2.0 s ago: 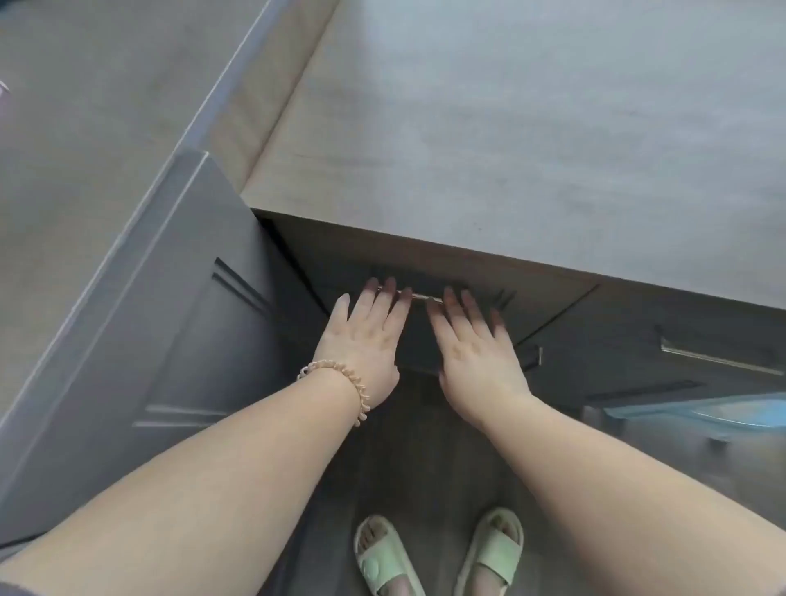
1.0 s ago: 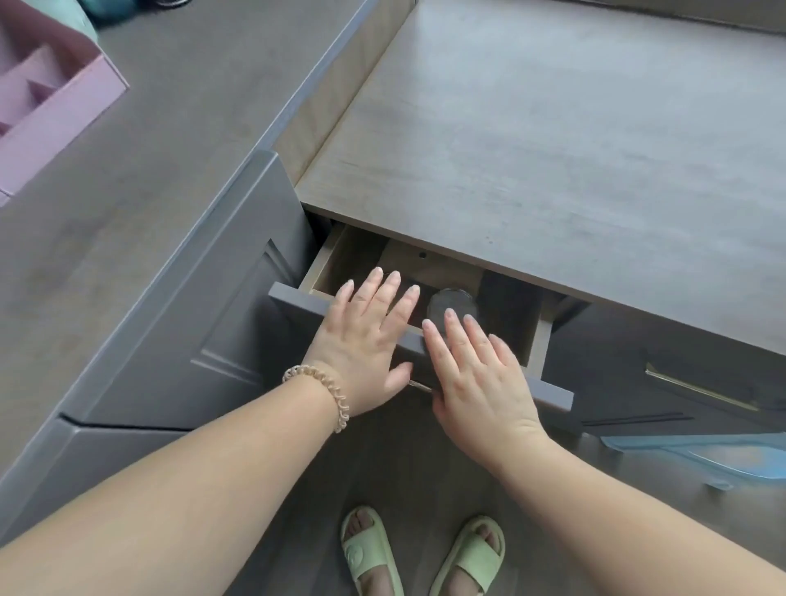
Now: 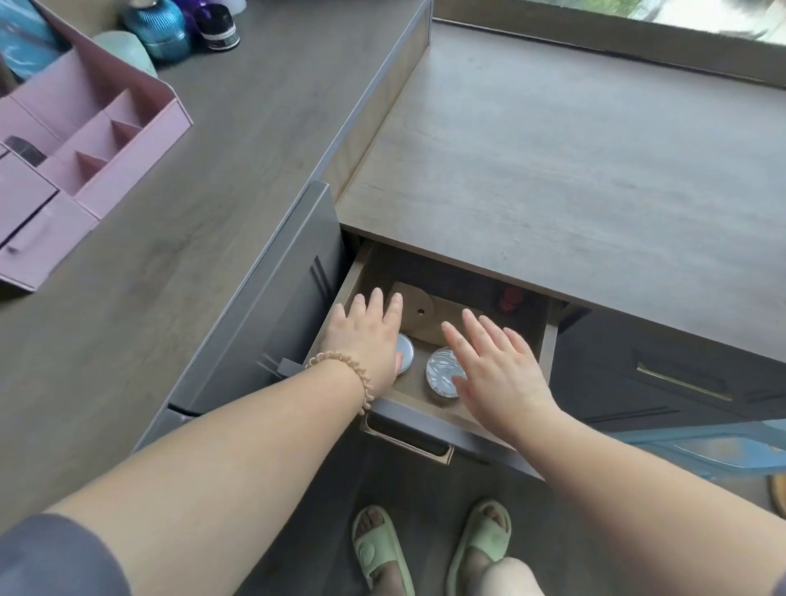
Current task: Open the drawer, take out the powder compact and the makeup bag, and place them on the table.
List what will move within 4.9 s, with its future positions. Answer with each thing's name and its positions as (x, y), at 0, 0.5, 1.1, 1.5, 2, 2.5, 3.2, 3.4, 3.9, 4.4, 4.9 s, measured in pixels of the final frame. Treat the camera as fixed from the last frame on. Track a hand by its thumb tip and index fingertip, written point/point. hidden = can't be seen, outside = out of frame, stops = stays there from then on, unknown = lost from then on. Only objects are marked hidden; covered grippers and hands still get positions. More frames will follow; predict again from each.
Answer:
plain silver powder compact: (400, 353) (399, 343) (428, 316) (463, 192) (445, 191) stops
marbled round powder compact: (446, 372) (442, 367) (456, 323) (505, 208) (492, 185) (494, 191) stops
beige makeup pouch: (430, 316) (430, 316) (430, 316) (430, 316) (430, 316) (421, 317) (417, 323) (464, 238) (562, 188) (570, 199) (570, 199)
left hand: (404, 347)/(400, 288) (392, 385)/(392, 327) (441, 339)/(420, 294) (475, 213)/(450, 162) (458, 203)/(418, 164) (405, 341)/(395, 313) (395, 309)/(386, 259) (428, 218)/(418, 165) (487, 236)/(475, 182) (425, 258)/(420, 204) (295, 311)/(271, 241)
right hand: (449, 373)/(445, 320) (443, 387)/(417, 337) (460, 345)/(439, 300) (504, 233)/(500, 176) (490, 203)/(487, 166) (444, 329)/(417, 301) (443, 348)/(420, 313) (491, 257)/(471, 228) (577, 187)/(567, 167) (473, 333)/(446, 281) (375, 337)/(332, 313)

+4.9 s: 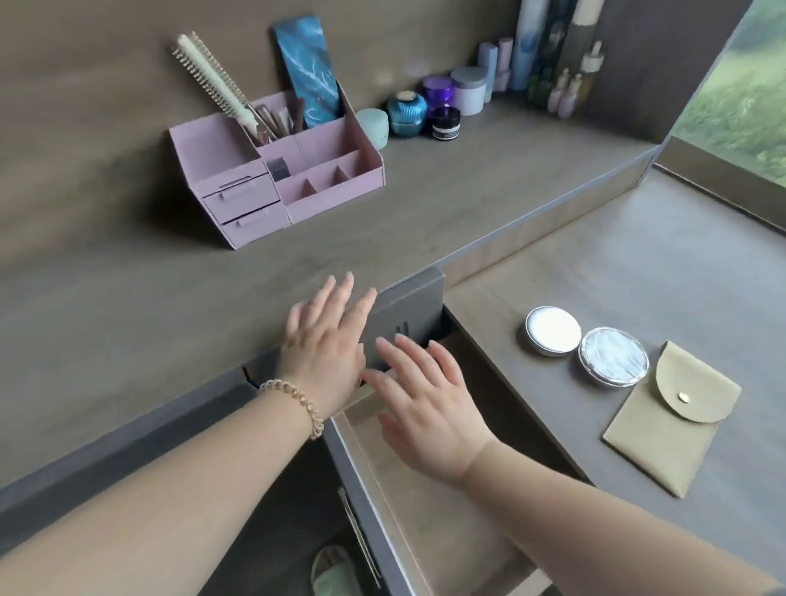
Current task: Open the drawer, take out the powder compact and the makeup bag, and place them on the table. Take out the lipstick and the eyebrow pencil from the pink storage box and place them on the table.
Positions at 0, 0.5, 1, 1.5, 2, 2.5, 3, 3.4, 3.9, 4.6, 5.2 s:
small pink organizer drawer: (255, 225) (255, 225) (237, 223) (249, 242) (255, 239) (266, 242) stops
black lipstick: hidden hidden hidden (213, 226) (213, 226) (213, 226) (224, 221) (233, 218) (243, 214) (241, 196) (494, 250)
black lipstick cap: hidden hidden hidden hidden hidden hidden hidden hidden (254, 215) (244, 205) (488, 253)
pink lip gloss tube: hidden hidden hidden (224, 210) (224, 210) (236, 221) (240, 217) (250, 214) (266, 209) (309, 207) (582, 249)
white lip gloss cap with wand: hidden hidden hidden hidden hidden (236, 216) (241, 212) (244, 209) (265, 200) (331, 208) (596, 250)
left hand: (352, 353)/(366, 295) (219, 229)/(207, 174) (199, 221)/(207, 177) (201, 218)/(206, 178) (226, 236)/(204, 177) (234, 239)/(212, 206) (249, 229)/(231, 234) (242, 226)/(238, 232) (256, 237)/(243, 246) (270, 210)/(255, 203) (504, 266)/(498, 252)
right hand: (388, 415)/(371, 374) (263, 262)/(235, 216) (250, 230)/(243, 227) (273, 256)/(262, 241) (280, 250)/(256, 242) (244, 210)/(277, 234) (245, 210)/(276, 221) (275, 226)/(277, 223) (279, 226)/(282, 221) (297, 220)/(302, 219) (563, 256)/(566, 261)

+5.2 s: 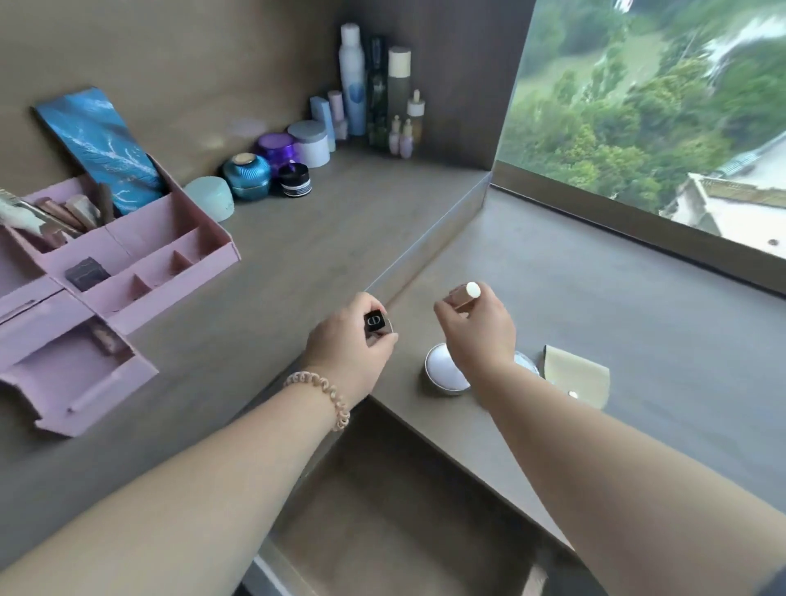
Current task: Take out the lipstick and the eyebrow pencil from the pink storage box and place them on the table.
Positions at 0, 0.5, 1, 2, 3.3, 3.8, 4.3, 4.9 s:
black lipstick: (377, 323) (486, 322) (496, 323) hidden hidden hidden hidden (490, 327)
black lipstick cap: (373, 321) (483, 318) (493, 319) hidden hidden hidden hidden (492, 320)
pink lip gloss tube: (459, 297) (528, 322) (523, 323) hidden hidden hidden hidden (519, 328)
white lip gloss cap with wand: (472, 290) (528, 315) (522, 316) hidden hidden hidden hidden (517, 315)
pair of brown eyebrow pencils: (104, 203) (104, 203) (104, 203) (104, 203) (55, 197) (13, 190) (155, 238) (547, 357)
left hand: (393, 330)/(383, 317) (486, 326)/(482, 315) (501, 329)/(490, 323) (89, 279)/(73, 239) (22, 247)/outside (22, 249)/outside (28, 251)/(10, 214) (500, 379)/(493, 392)
right hand: (445, 302)/(449, 306) (527, 320)/(529, 327) (519, 324)/(523, 333) (196, 266)/(175, 228) (53, 197)/(68, 188) (44, 153)/(53, 136) (219, 195)/(221, 186) (519, 332)/(522, 320)

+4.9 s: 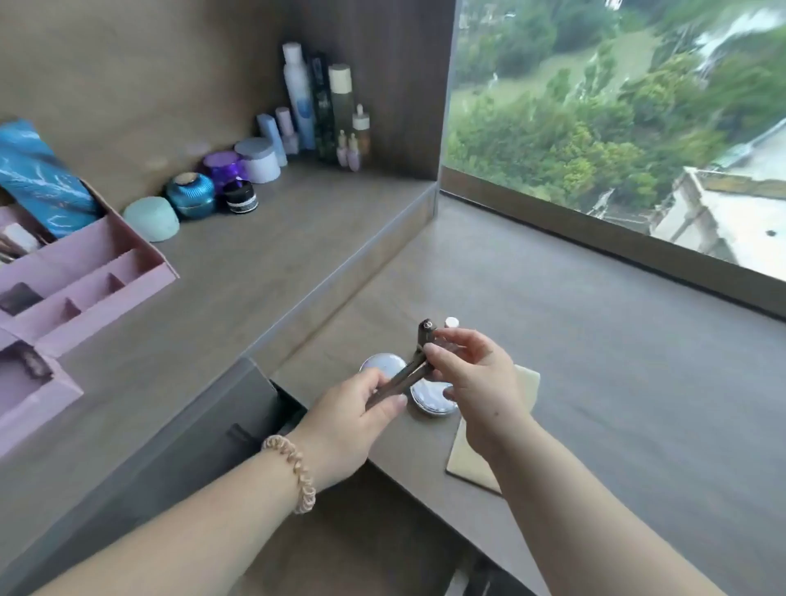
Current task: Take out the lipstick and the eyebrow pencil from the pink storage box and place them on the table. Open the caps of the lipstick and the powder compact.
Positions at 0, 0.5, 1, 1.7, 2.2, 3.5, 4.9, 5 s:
pink lip gloss tube: (451, 329) (451, 329) (451, 329) (451, 329) (457, 343) hidden (610, 408) (612, 403)
white lip gloss cap with wand: (452, 322) (452, 322) (452, 322) (452, 322) (458, 326) hidden (629, 392) (621, 392)
pair of brown eyebrow pencils: (405, 376) (579, 417) (580, 423) (570, 425) stops
left hand: (405, 393)/(399, 405) (513, 454)/(517, 456) (527, 440)/(526, 423) (515, 433)/(515, 413) (460, 398)/(460, 389) (451, 441)/(439, 446) (594, 416)/(593, 409) (594, 413)/(591, 405)
right hand: (426, 346)/(431, 334) (575, 389)/(571, 380) (551, 390)/(556, 378) (528, 349)/(526, 339) (458, 325)/(455, 318) (437, 417)/(446, 419) (614, 397)/(624, 397) (604, 399)/(616, 397)

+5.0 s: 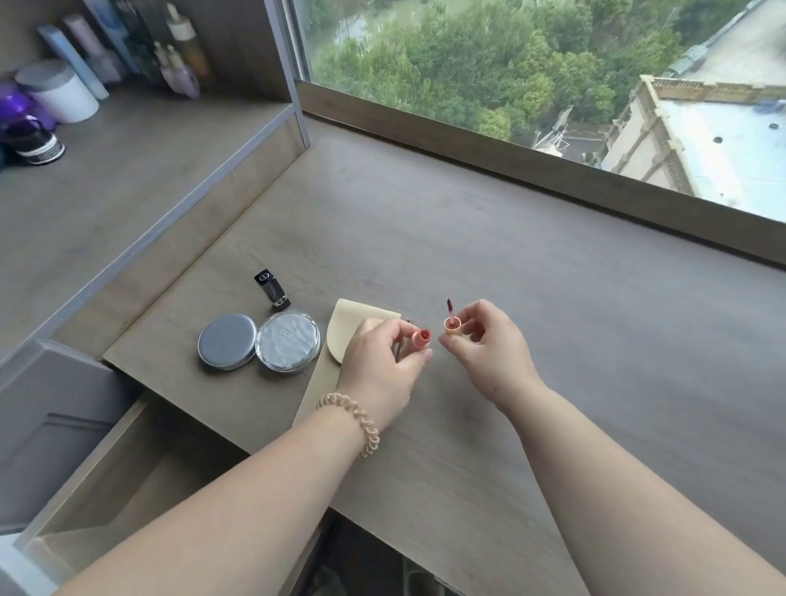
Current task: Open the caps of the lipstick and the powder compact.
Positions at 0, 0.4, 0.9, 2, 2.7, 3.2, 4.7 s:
black lipstick: (273, 289) (273, 289) (273, 289) (267, 288) (223, 300) (258, 301) (315, 351)
black lipstick cap: (268, 281) (268, 281) (268, 281) (261, 283) (195, 293) (212, 287) (221, 341)
pink lip gloss tube: (420, 339) (426, 360) (426, 362) hidden (424, 362) stops
white lip gloss cap with wand: (452, 323) (441, 350) (437, 351) hidden (437, 350) stops
left hand: (427, 349)/(423, 341) (432, 364)/(434, 360) (430, 369)/(422, 344) (217, 328)/(205, 304) (237, 311)/(232, 303) (272, 286)/(260, 288) (317, 322)/(300, 324)
right hand: (443, 332)/(454, 329) (437, 357)/(438, 353) (442, 364)/(440, 337) (277, 294)/(257, 268) (211, 333)/(232, 290) (223, 323)/(246, 310) (309, 348)/(300, 321)

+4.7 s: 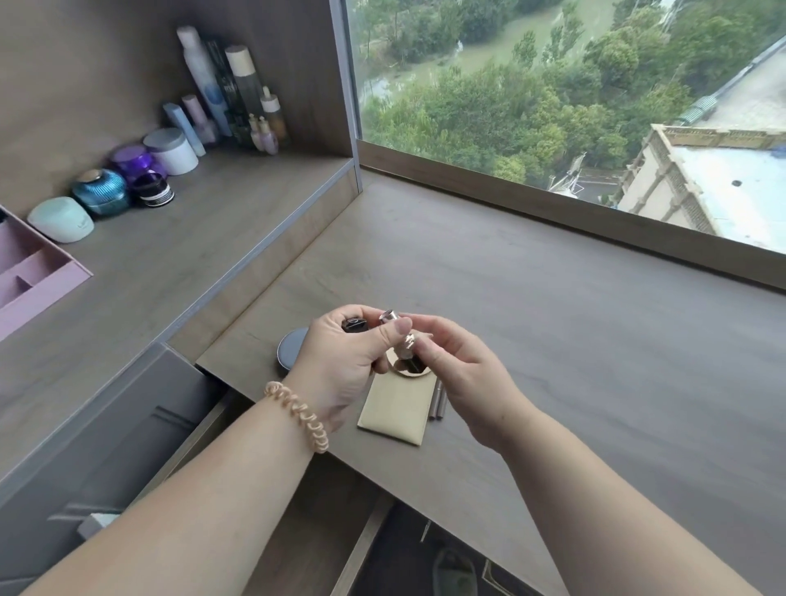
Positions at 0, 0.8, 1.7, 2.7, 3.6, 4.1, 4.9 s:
plain silver powder compact: (292, 349) (292, 349) (292, 349) (292, 349) (281, 330) (294, 355) (352, 349)
black lipstick: (405, 344) (481, 341) (496, 374) (494, 373) (494, 373) (494, 373) hidden
black lipstick cap: (355, 326) (426, 339) (480, 390) hidden (460, 389) stops
left hand: (410, 321)/(395, 322) (460, 355)/(449, 335) (486, 400)/(476, 384) (353, 386)/(343, 378) (273, 353)/(247, 319) (291, 351)/(310, 334) (337, 355)/(372, 346)
right hand: (403, 340)/(392, 322) (476, 356)/(472, 338) (487, 386)/(493, 376) (358, 338)/(356, 311) (264, 328)/(277, 317) (284, 338)/(283, 356) (366, 327)/(349, 326)

